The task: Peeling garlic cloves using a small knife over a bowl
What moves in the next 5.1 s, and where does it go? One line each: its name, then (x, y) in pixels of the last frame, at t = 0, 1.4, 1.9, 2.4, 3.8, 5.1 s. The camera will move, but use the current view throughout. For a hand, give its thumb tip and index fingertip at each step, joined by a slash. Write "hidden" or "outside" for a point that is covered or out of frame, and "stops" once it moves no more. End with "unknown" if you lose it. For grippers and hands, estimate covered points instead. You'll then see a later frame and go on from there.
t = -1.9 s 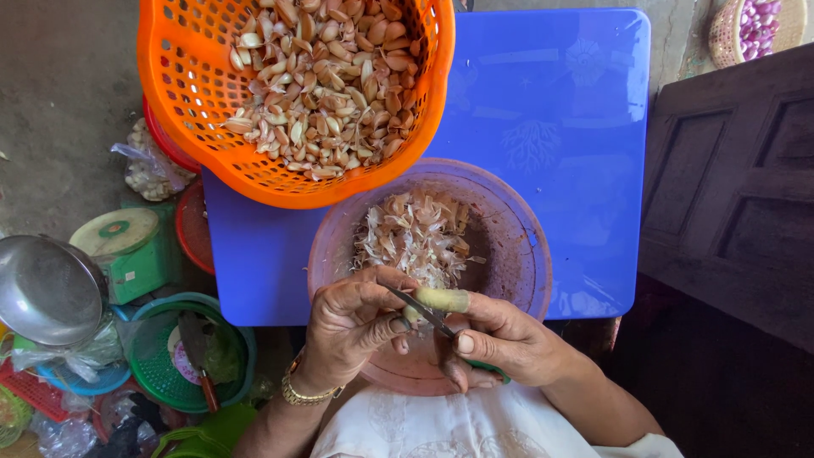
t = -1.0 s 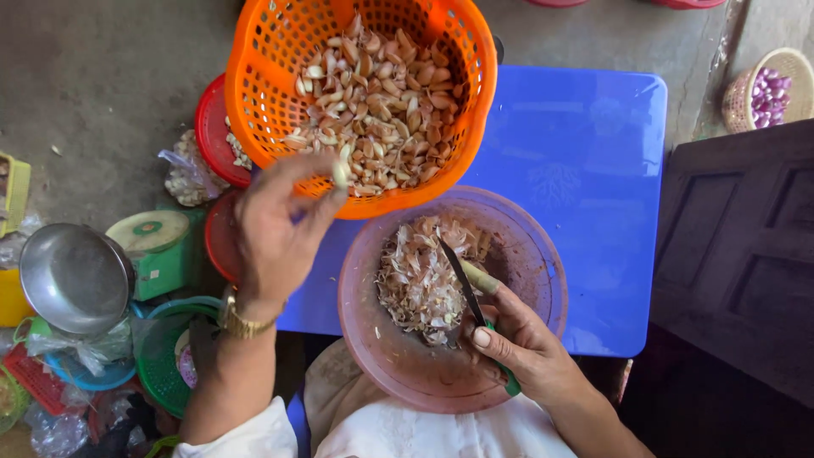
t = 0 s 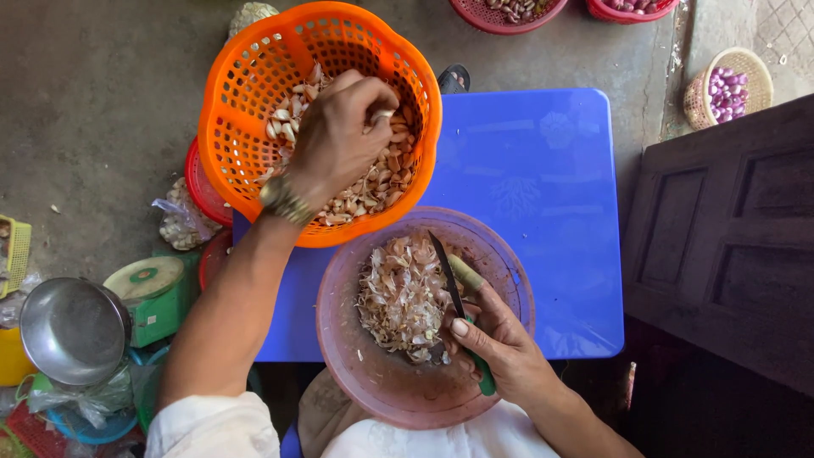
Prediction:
small green-handled knife: (462, 317) (439, 344) (437, 347) (439, 343) (443, 336) (430, 325)
garlic clove: (383, 114) (401, 321) (404, 333) (408, 331) (398, 319) hidden
left hand: (393, 119)/(392, 109) (408, 329)/(403, 315) (407, 341)/(400, 327) (414, 346)/(404, 319) (396, 330)/(390, 306) (298, 224)/(300, 225)
right hand: (455, 324)/(450, 260) (433, 357)/(417, 302) (433, 361)/(413, 309) (441, 357)/(421, 312) (440, 345)/(421, 298) (427, 344)/(408, 290)

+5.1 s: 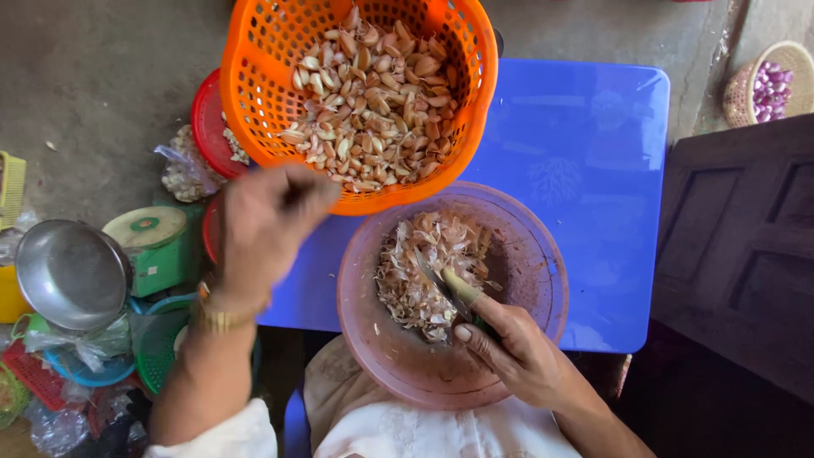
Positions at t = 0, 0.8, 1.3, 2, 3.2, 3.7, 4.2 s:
small green-handled knife: (463, 310) (461, 309) (449, 320) (450, 317) (456, 321) (504, 333) (500, 319)
garlic clove: hidden (295, 46) (205, 237) hidden hidden hidden hidden
left hand: (333, 190)/(332, 192) (298, 53)/(292, 60) (194, 226)/(192, 209) (239, 223)/(239, 208) (399, 135)/(405, 142) (435, 136)/(434, 132) (417, 263)/(426, 241)
right hand: (459, 330)/(442, 271) (456, 341)/(441, 275) (439, 351)/(429, 283) (438, 338)/(433, 276) (450, 347)/(444, 277) (498, 334)/(496, 262) (506, 337)/(486, 274)

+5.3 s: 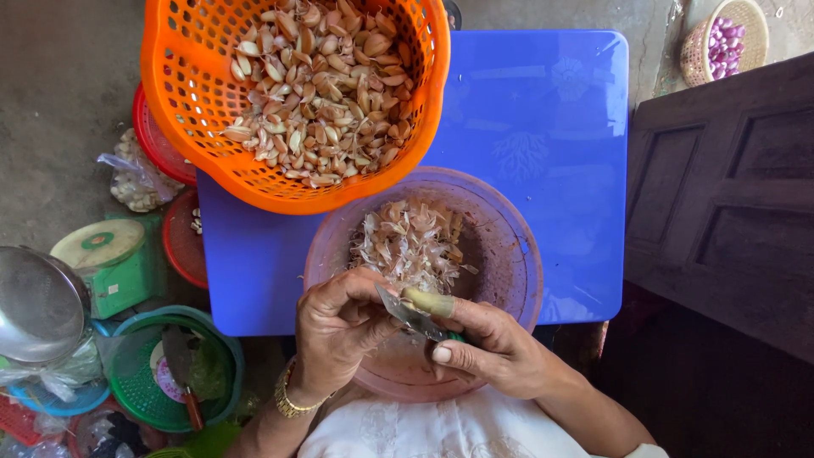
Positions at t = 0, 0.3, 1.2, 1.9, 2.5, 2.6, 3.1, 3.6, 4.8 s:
small green-handled knife: (439, 333) (438, 327) (460, 316) (446, 307) (438, 325) (440, 324) (441, 328) (435, 347) (424, 311)
garlic clove: (396, 303) (406, 309) (382, 292) (386, 284) (397, 292) (398, 294) (394, 303) (396, 305) (156, 225)
left hand: (403, 324)/(393, 304) (410, 319)/(392, 305) (383, 308)/(373, 289) (375, 291)/(380, 273) (394, 308)/(388, 285) (394, 307)/(386, 280) (395, 315)/(388, 289) (390, 316)/(381, 299) (152, 226)/(140, 222)
right hand: (436, 354)/(406, 296) (435, 343)/(406, 298) (461, 324)/(433, 260) (450, 321)/(425, 263) (440, 334)/(409, 283) (442, 333)/(412, 283) (441, 330)/(415, 279) (438, 362)/(407, 298) (411, 335)/(400, 257)

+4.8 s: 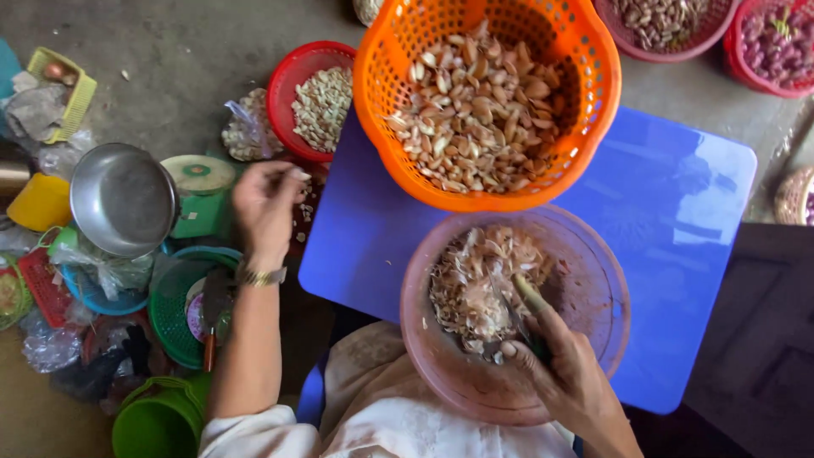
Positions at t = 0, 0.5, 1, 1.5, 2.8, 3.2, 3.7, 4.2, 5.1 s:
small green-handled knife: (524, 331) (568, 337) (589, 343) (580, 342) (544, 350) (547, 361) (549, 353) (546, 366) (546, 358)
garlic clove: hidden hidden hidden (557, 160) (528, 320) (533, 328) (528, 312) (521, 315) (510, 310)
left hand: (297, 173)/(290, 167) (450, 121)/(452, 98) (532, 114)/(537, 130) (555, 152)/(570, 152) (532, 326)/(521, 319) (533, 336)/(526, 313) (530, 324)/(527, 304) (516, 328)/(515, 300) (510, 324)/(507, 299)
right hand: (505, 347)/(514, 275) (528, 339)/(530, 341) (555, 346)/(545, 335) (566, 350)/(581, 282) (543, 367)/(521, 309) (551, 371)/(527, 324) (555, 367)/(525, 320) (549, 375)/(520, 304) (546, 359)/(524, 305)

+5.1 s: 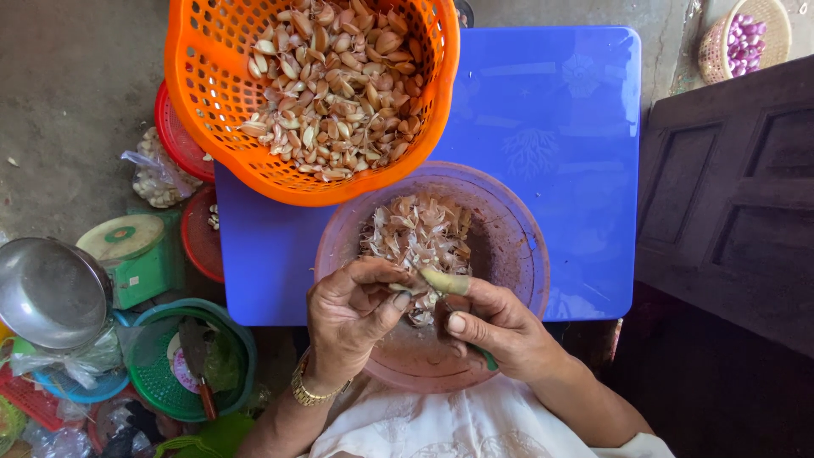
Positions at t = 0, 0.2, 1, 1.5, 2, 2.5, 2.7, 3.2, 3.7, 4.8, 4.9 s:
small green-handled knife: (455, 321) (457, 298) (452, 315) (453, 310) (464, 303) (446, 313) (441, 307) (416, 300) (483, 290) (479, 313) (483, 310)
garlic clove: (403, 288) (397, 287) (403, 283) (413, 292) (385, 299) (370, 311) (235, 319) (167, 220) hidden hidden hidden
left hand: (406, 302)/(399, 276) (392, 304)/(389, 277) (407, 300)/(395, 274) (407, 313)/(400, 288) (393, 313)/(384, 283) (373, 323)/(370, 286) (227, 318)/(239, 305) (154, 209)/(150, 202) (127, 102)/(116, 89) (385, 69)/(394, 70) (392, 73)/(402, 62)
right hand: (452, 323)/(425, 274) (460, 307)/(439, 258) (449, 322)/(425, 271) (447, 319)/(424, 271) (468, 321)/(445, 264) (441, 331)/(423, 265) (441, 323)/(443, 241) (417, 317)/(399, 256) (452, 303)/(450, 293) (466, 319)/(455, 247) (471, 318)/(460, 246)

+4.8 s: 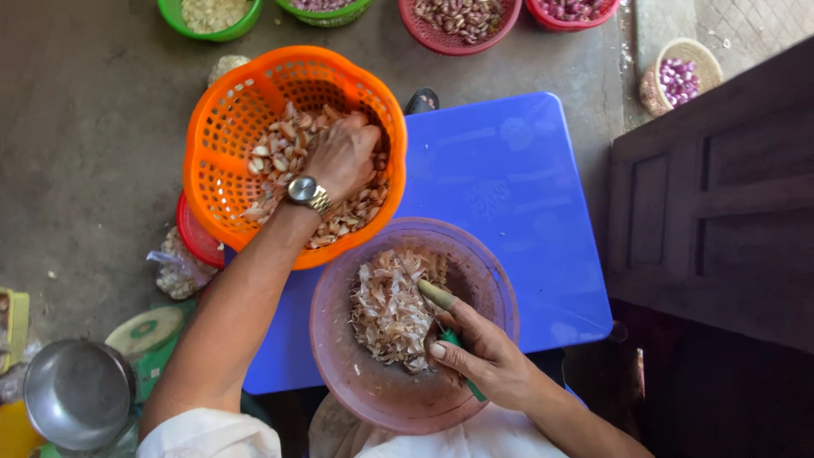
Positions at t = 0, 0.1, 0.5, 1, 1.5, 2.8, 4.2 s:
small green-handled knife: (446, 337) (449, 334) (450, 333) (424, 339) (416, 342) (441, 319) (418, 327)
garlic clove: hidden hidden (336, 165) (383, 298) (384, 322) (264, 351) hidden
left hand: (356, 150)/(363, 150) (360, 153)/(367, 143) (337, 175)/(340, 159) (389, 321)/(382, 303) (389, 329)/(382, 319) (268, 365)/(260, 345) (125, 342)/(115, 340)
right hand: (434, 343)/(420, 283) (438, 341)/(424, 281) (442, 339)/(421, 285) (424, 355)/(402, 297) (415, 358)/(391, 307) (442, 333)/(424, 298) (426, 345)/(402, 307)

